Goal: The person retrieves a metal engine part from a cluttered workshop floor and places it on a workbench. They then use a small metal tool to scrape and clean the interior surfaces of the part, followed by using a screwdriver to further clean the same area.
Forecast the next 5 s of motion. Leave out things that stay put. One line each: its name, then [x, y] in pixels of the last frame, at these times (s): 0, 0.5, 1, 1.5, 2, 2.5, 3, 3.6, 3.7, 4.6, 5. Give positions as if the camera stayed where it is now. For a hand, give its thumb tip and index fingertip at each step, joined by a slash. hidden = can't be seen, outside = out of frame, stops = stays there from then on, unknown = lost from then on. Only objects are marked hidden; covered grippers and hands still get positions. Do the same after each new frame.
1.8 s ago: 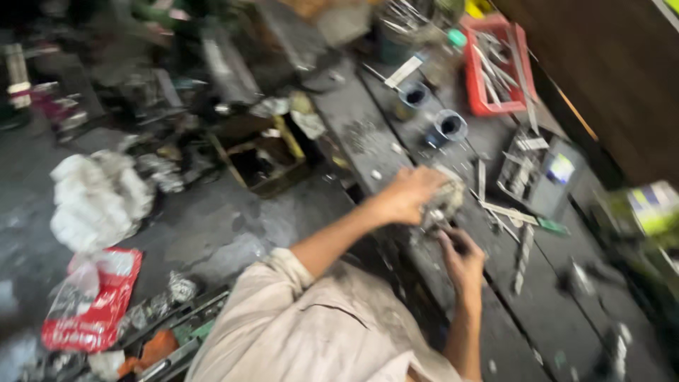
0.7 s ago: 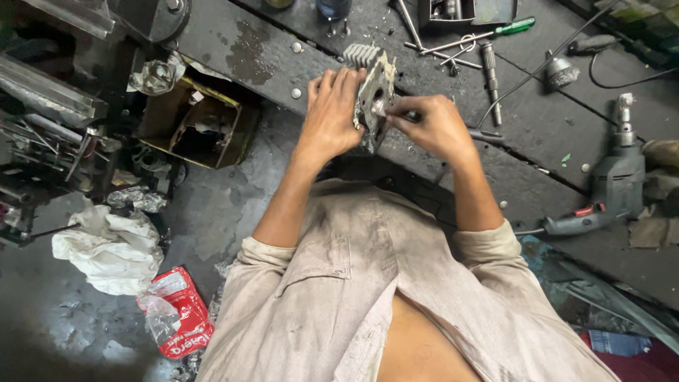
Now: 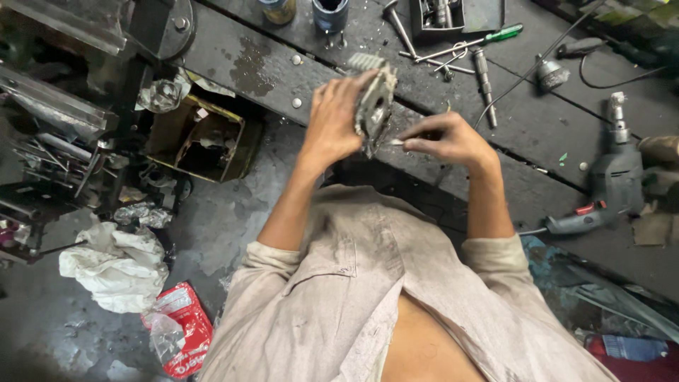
finned metal cylinder head: [371, 101] [361, 129] [398, 132] [406, 130] [404, 124] [401, 122] [405, 126] [403, 125] [402, 123] [403, 125] [408, 124]
green-handled screwdriver: [480, 41] [480, 41] [480, 41] [480, 41] [480, 41] [480, 41] [480, 41] [480, 41] [480, 41] [536, 138] [502, 138]
small metal scraping tool: [398, 142] [421, 133] [419, 134] [405, 144] [424, 132] hidden hidden hidden hidden hidden hidden
left hand: [370, 131]/[363, 73] [367, 171]/[351, 138] [383, 198]/[386, 171] [382, 178]/[389, 102] [396, 175]/[377, 106] [395, 176]/[376, 106] [395, 175]/[380, 106] [380, 169]/[381, 104] [380, 169]/[379, 104] [427, 177]/[386, 130] [429, 170]/[374, 131]
right hand: [405, 135]/[401, 127] [427, 140]/[425, 132] [418, 142]/[422, 127] [408, 148]/[415, 144] [425, 140]/[424, 133] [418, 136]/[417, 130] [532, 125]/[541, 107] [491, 55]/[495, 28] [499, 51]/[505, 24] [591, 80]/[569, 90] [579, 99]/[559, 107]

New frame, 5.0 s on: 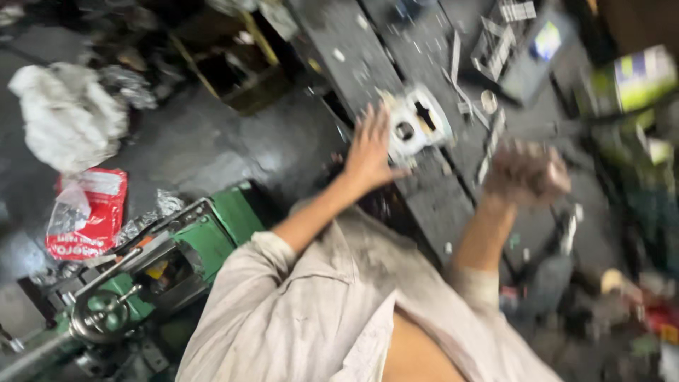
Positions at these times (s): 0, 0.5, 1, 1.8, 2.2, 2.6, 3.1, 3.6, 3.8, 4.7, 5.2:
finned metal cylinder head: [415, 124] [410, 117] [404, 119] [407, 122] [406, 119] [408, 120] [406, 166] [411, 165] [411, 167] [419, 134] [416, 134]
green-handled screwdriver: [485, 167] [451, 148] [417, 129] [429, 139] [428, 146] [392, 151] [460, 191] [472, 229] [490, 227] [456, 156] [425, 152]
left hand: [408, 175]/[384, 112] [399, 166]/[393, 93] [401, 109]/[397, 83] [404, 88]/[404, 83] [404, 82]/[408, 77] [398, 86]/[402, 80] [373, 199]/[387, 161] [409, 146]/[444, 134] [404, 149]/[422, 133] [417, 112]/[408, 103] [416, 117]/[402, 115]
right hand: [556, 168]/[538, 171] [454, 137]/[446, 151] [446, 127]/[438, 128] [512, 141]/[481, 141] [478, 145]/[465, 150] [378, 175]/[379, 177] [480, 204]/[492, 192] [500, 257]/[514, 251] [503, 257]/[524, 249] [488, 158]/[476, 171] [507, 171]/[486, 173]

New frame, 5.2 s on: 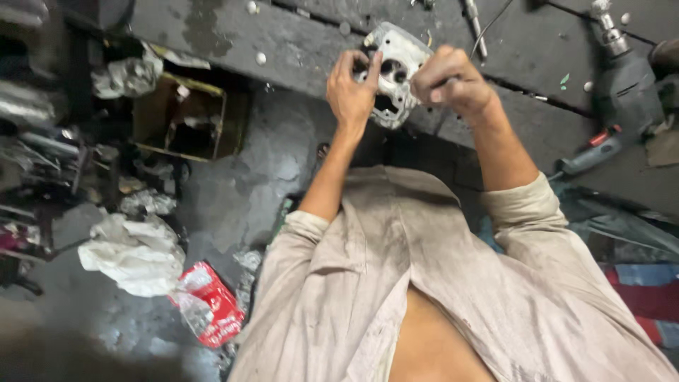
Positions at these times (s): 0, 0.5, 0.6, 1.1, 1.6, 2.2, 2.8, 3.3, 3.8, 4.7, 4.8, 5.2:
finned metal cylinder head: [395, 74] [403, 77] [403, 82] [404, 80] [405, 74] [397, 71] [379, 58] [394, 47] [379, 41] [381, 43] [382, 43] [403, 44]
green-handled screwdriver: [416, 81] [446, 94] [424, 115] [421, 120] [412, 103] [569, 97] [447, 55] [452, 69] [405, 66] [421, 58] [420, 43] [457, 75]
left hand: [382, 60]/[368, 68] [385, 58]/[370, 63] [387, 61]/[371, 59] [387, 66]/[369, 69] [386, 66]/[368, 71] [441, 105]/[444, 96] [362, 35]/[356, 18] [384, 29]/[378, 27] [358, 20]/[350, 16] [351, 26]/[346, 23] [355, 26]/[347, 24] [384, 29]/[378, 26]
right hand: [517, 43]/[494, 57] [482, 125]/[472, 129] [430, 147]/[432, 144] [407, 179]/[418, 179] [400, 139]/[413, 143] [652, 121]/[622, 135] [518, 58]/[512, 78] [510, 104]/[510, 105] [425, 118]/[437, 121] [461, 95]/[463, 108] [481, 74]/[479, 90] [505, 122]/[506, 124]

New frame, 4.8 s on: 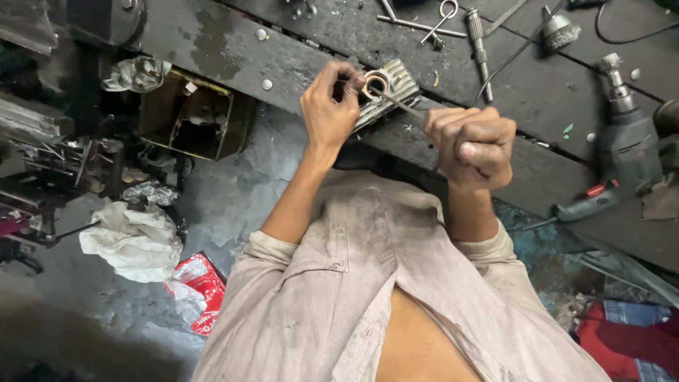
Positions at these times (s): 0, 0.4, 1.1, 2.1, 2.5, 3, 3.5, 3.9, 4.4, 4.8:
finned metal cylinder head: [384, 92] [405, 98] [385, 96] [382, 98] [382, 99] [384, 98] [383, 104] [387, 105] [395, 105] [370, 97]
green-handled screwdriver: [418, 114] [454, 137] [468, 134] [460, 132] [429, 118] [435, 117] [434, 138] [437, 133] [438, 156] [438, 151]
copper gasket ring: [375, 85] [375, 85] [375, 85] [375, 85] [375, 85] [375, 85] [375, 85] [375, 85] [394, 98] [385, 50]
left hand: [359, 74]/[350, 72] [387, 82]/[381, 79] [358, 81]/[354, 79] [354, 80]/[351, 78] [355, 81]/[351, 80] [360, 82]/[354, 83] [359, 87]/[352, 91] [365, 90]/[358, 92] [366, 87]/[373, 78] [405, 139]/[430, 129]
right hand: [473, 157]/[472, 164] [496, 193]/[498, 189] [508, 183]/[511, 186] [507, 163]/[507, 168] [485, 141]/[486, 149] [487, 144]/[493, 153] [478, 184]/[475, 181] [492, 170]/[490, 171] [462, 194]/[460, 188] [472, 241]/[467, 160]

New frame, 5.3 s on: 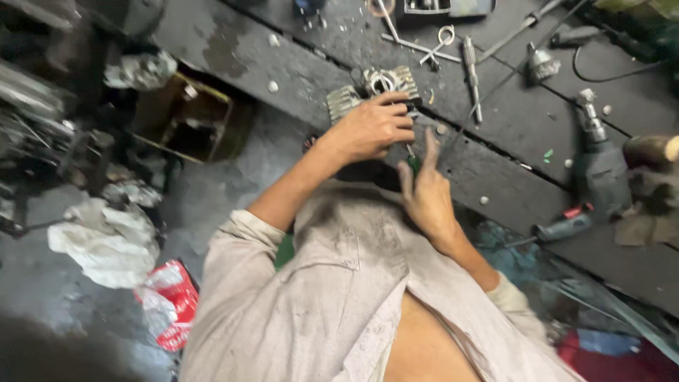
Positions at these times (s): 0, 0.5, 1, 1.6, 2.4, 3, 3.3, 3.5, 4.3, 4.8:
finned metal cylinder head: [373, 93] [386, 92] [386, 90] [385, 89] [388, 94] [390, 97] [391, 96] [383, 94] [401, 95] [389, 95]
green-handled screwdriver: [413, 159] [582, 106] [514, 122] [505, 98] [463, 88] [427, 113] [424, 109] [407, 112] [561, 141] [560, 148]
left hand: [392, 143]/[406, 138] [395, 116]/[371, 58] [393, 115]/[354, 77] [401, 112]/[354, 91] [394, 126]/[363, 88] [383, 130]/[364, 85] [385, 126]/[368, 81] [382, 124]/[365, 79] [380, 119]/[406, 56] [346, 125]/[343, 83]
right hand: [400, 165]/[435, 127] [575, 139]/[608, 133] [530, 130]/[509, 102] [554, 134]/[497, 104] [519, 113]/[496, 89] [496, 144]/[458, 120] [495, 149]/[457, 121] [493, 150]/[460, 116] [648, 195]/[599, 168] [640, 160]/[598, 157]

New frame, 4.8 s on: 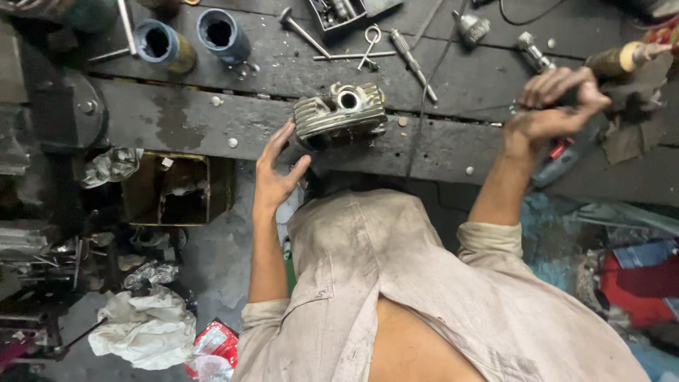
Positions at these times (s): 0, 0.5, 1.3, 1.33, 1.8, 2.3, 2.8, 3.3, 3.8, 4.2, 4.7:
green-handled screwdriver: [516, 106] [506, 124] [480, 122] [478, 122] [464, 121] stops
black smartphone: hidden hidden hidden hidden hidden hidden hidden [227, 248] [259, 182] [64, 300] outside
left hand: [311, 157]/[292, 121] [301, 157]/[293, 140] [298, 239]/[302, 222] [299, 236]/[302, 219] [285, 223]/[281, 217] [289, 242]/[286, 231] [273, 280]/[265, 268] [222, 255]/[212, 243] [291, 211]/[255, 176] [135, 315]/[64, 310] outside
right hand: [595, 90]/[556, 100] [582, 115]/[550, 119] [476, 95]/[472, 94] [470, 94]/[466, 94] [424, 83]/[419, 85] [418, 84]/[414, 86] [420, 106]/[412, 103] [334, 184]/[325, 184] [272, 166]/[251, 142] [255, 191]/[247, 192] [289, 180]/[282, 184]

